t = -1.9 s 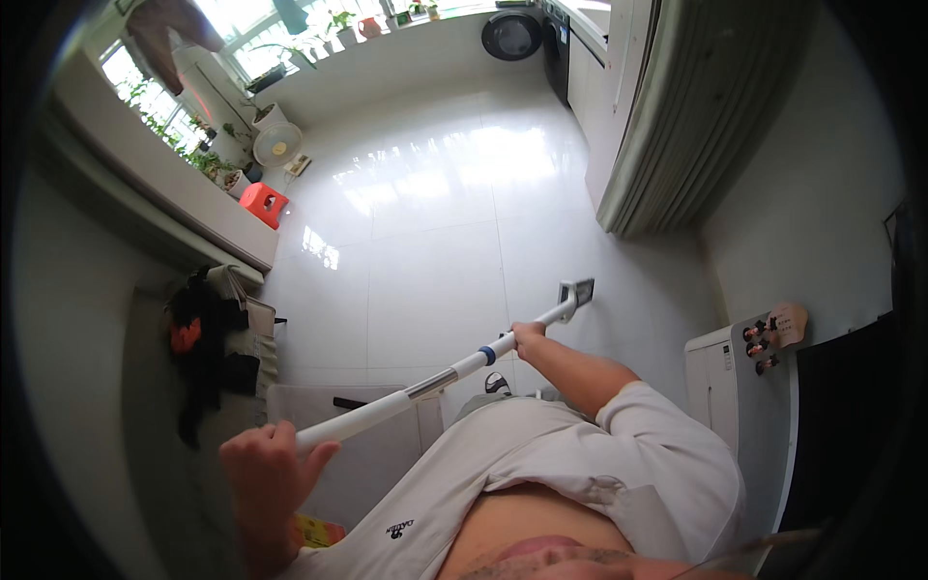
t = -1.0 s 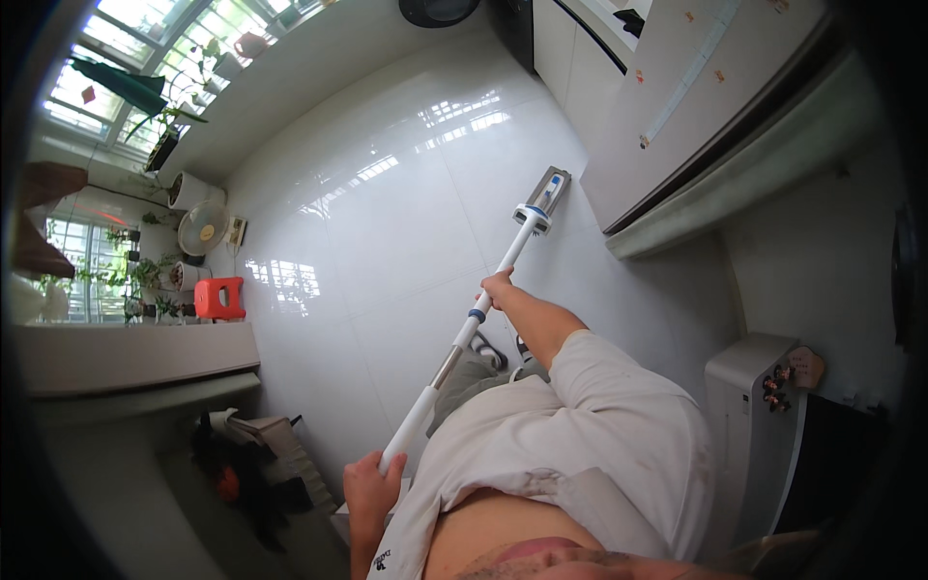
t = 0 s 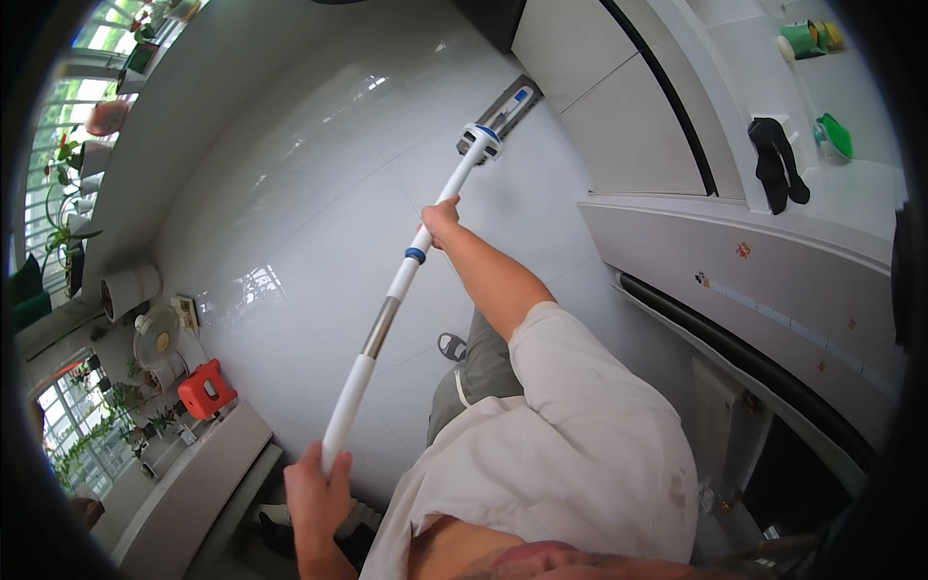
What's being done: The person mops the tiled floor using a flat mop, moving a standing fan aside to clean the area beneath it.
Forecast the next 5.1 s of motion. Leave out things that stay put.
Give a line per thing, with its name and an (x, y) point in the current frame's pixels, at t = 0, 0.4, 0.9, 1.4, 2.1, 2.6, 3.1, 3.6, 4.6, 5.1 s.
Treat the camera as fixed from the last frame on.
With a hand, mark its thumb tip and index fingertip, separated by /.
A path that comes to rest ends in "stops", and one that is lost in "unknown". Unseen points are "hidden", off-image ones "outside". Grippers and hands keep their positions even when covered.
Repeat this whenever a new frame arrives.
white flat mop: (415, 257) (422, 309) (389, 248) (423, 327) (425, 295) (432, 259) (432, 275) (430, 270) (436, 302) (440, 210)
left hand: (344, 456)/(333, 457) (294, 514)/(282, 497) (311, 473)/(298, 464) (331, 524)/(320, 508) (372, 522)/(354, 510) (416, 526)/(394, 513) (408, 507)/(384, 505) (398, 494)/(385, 460) (422, 512)/(412, 484) (450, 412)/(440, 391)
right hand: (427, 214)/(450, 199) (439, 267)/(476, 253) (402, 207)/(434, 191) (434, 282)/(459, 263) (432, 254)/(465, 227) (430, 228)/(456, 200) (431, 238)/(449, 219) (437, 211)/(440, 208) (415, 305)/(426, 299) (427, 228)/(431, 224)

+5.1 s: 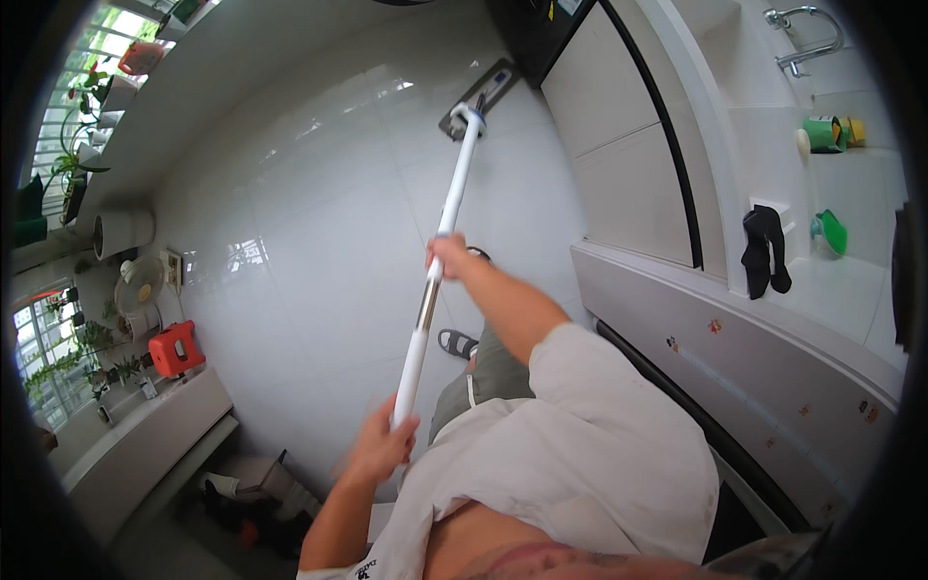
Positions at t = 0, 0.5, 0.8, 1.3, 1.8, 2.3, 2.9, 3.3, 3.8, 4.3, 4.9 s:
white flat mop: (442, 235) (444, 196) (435, 288) (439, 253) (459, 216) (456, 236) (443, 242) (438, 325) (445, 355) (449, 280) (447, 233)
left hand: (417, 424)/(409, 403) (429, 391)/(416, 369) (416, 488)/(405, 463) (437, 476)/(426, 458) (453, 425)/(444, 409) (436, 425)/(428, 405) (421, 430)/(412, 410) (409, 500)/(401, 485) (418, 526)/(415, 509) (445, 486)/(433, 471) (436, 431)/(428, 414)
right hand: (426, 247)/(429, 244) (428, 220)/(431, 219) (421, 294)/(427, 291) (425, 297)/(433, 288) (442, 239)/(447, 238) (435, 241)/(439, 239) (428, 253)/(433, 252) (423, 323)/(431, 317) (427, 365)/(437, 356) (431, 315)/(438, 311) (432, 252)/(436, 251)

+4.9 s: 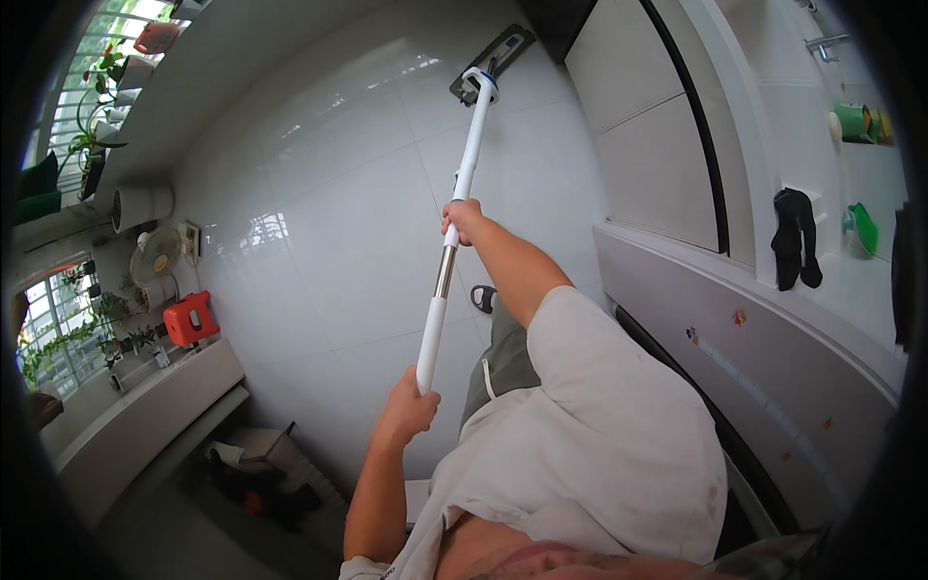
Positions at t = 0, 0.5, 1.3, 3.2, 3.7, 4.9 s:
white flat mop: (458, 202) (445, 228) (448, 108) (357, 257) (466, 136) (489, 155)
left hand: (433, 409)/(428, 391) (431, 411)/(429, 396) (411, 249)/(413, 243) (411, 462)/(411, 446) (451, 295)/(448, 286) (466, 315)/(455, 306)
right hand: (444, 223)/(448, 222) (446, 230)/(450, 227) (455, 93)/(463, 101) (361, 246)/(372, 220) (474, 123)/(486, 110) (494, 136)/(506, 125)

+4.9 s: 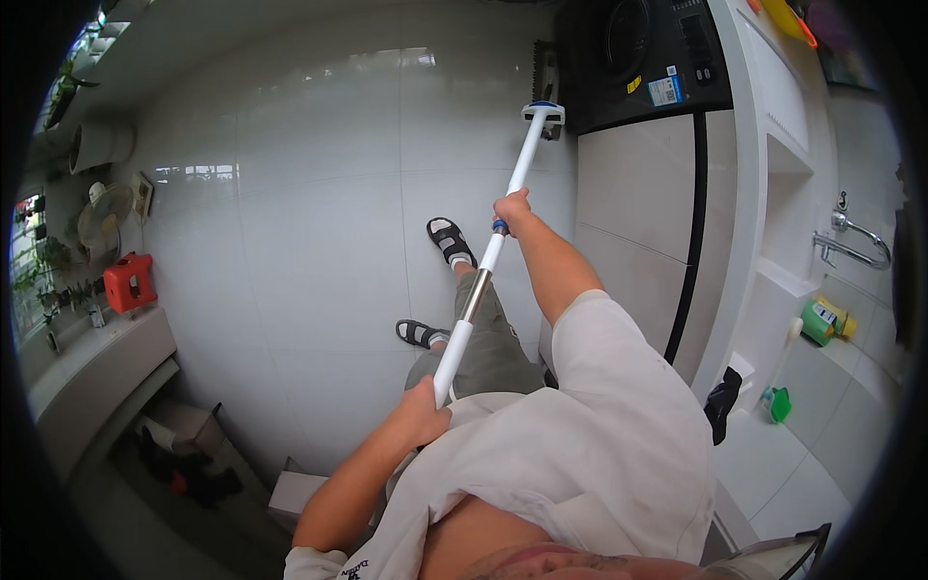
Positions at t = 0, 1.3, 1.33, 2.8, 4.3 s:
white flat mop: (494, 245) (458, 260) (466, 252) (457, 360) (420, 399)
left hand: (444, 410)/(432, 393) (411, 436)/(399, 420) (416, 431)/(405, 415) (402, 499)/(392, 485) (367, 513)/(362, 503)
right hand: (499, 208)/(513, 198) (466, 216)/(481, 203) (470, 214)/(485, 202) (467, 313)/(482, 299) (439, 344)/(454, 335)

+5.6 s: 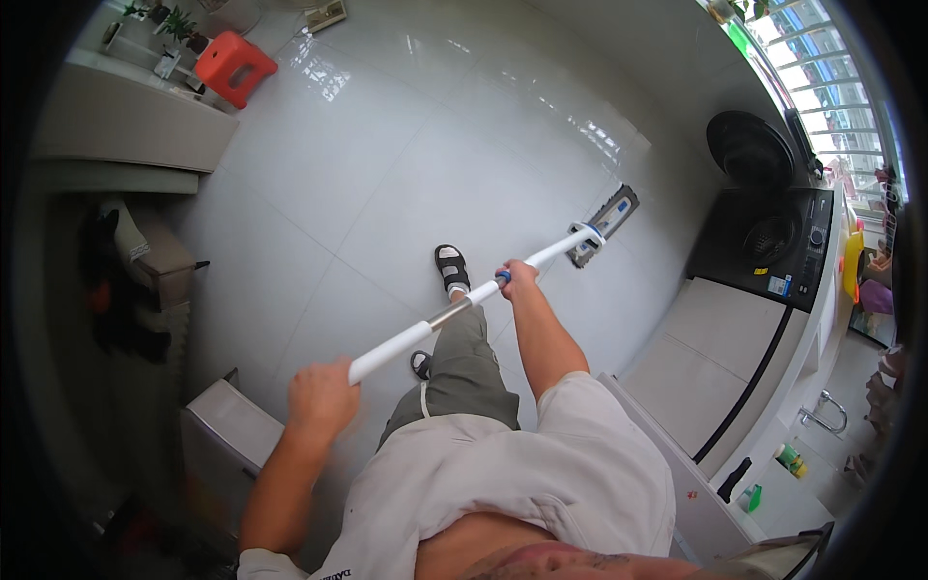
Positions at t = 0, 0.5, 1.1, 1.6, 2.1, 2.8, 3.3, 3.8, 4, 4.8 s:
white flat mop: (487, 289) (354, 179) (475, 106) (375, 3) outside (370, 16) outside (500, 37) (405, 21) (340, 109)
left hand: (348, 384)/(342, 382) (243, 372)/(232, 365) (315, 133)/(311, 128) (229, 27)/(229, 17) outside (222, 31)/(225, 27) (227, 1)/outside (367, 7)/(367, 5) (258, 25)/(259, 21) (227, 225)/(233, 228)
right hand: (506, 263)/(520, 266) (368, 166)/(386, 161) (503, 126)/(510, 131) (403, 26)/(415, 31) (424, 20)/(439, 28) (399, 37)/(428, 48) (382, 8)/(395, 13) (523, 75)/(530, 82) (438, 47)/(454, 55) (358, 116)/(385, 100)

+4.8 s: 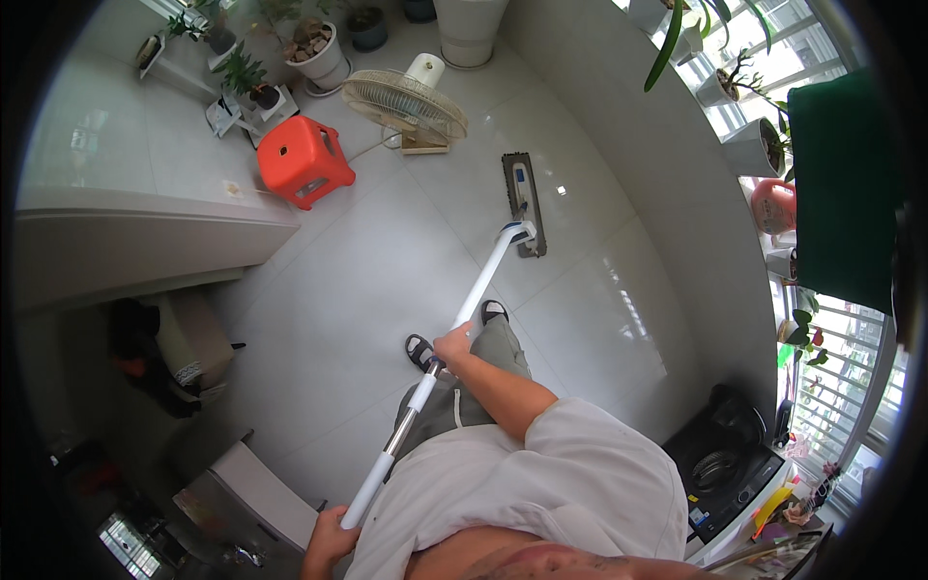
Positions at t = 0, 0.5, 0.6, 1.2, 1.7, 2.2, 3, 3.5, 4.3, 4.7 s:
white flat mop: (432, 376) (466, 261) (465, 276) (437, 301) (470, 193) (386, 115) (351, 153) (347, 154) (340, 140) (345, 140)
cream electric fan: (409, 106) (409, 106) (409, 106) (409, 106) (409, 106) (411, 116) (368, 95) (261, 92) (226, 128) (227, 139)
left hand: (361, 528)/(356, 516) (433, 444)/(425, 438) (434, 464)/(426, 456) (360, 497)/(344, 490) (376, 304)/(359, 301) (357, 218)/(333, 239) (363, 201)/(353, 226) (360, 193)/(361, 203) (349, 187)/(353, 186) (355, 188)/(357, 185)
right hand: (439, 343)/(467, 326) (473, 230)/(494, 210) (469, 246)/(487, 227) (453, 275)/(464, 275) (493, 162)/(509, 156) (430, 101)/(438, 103) (365, 43)/(385, 44) (236, 26)/(254, 24) (189, 80)/(207, 85) (195, 99)/(213, 100)

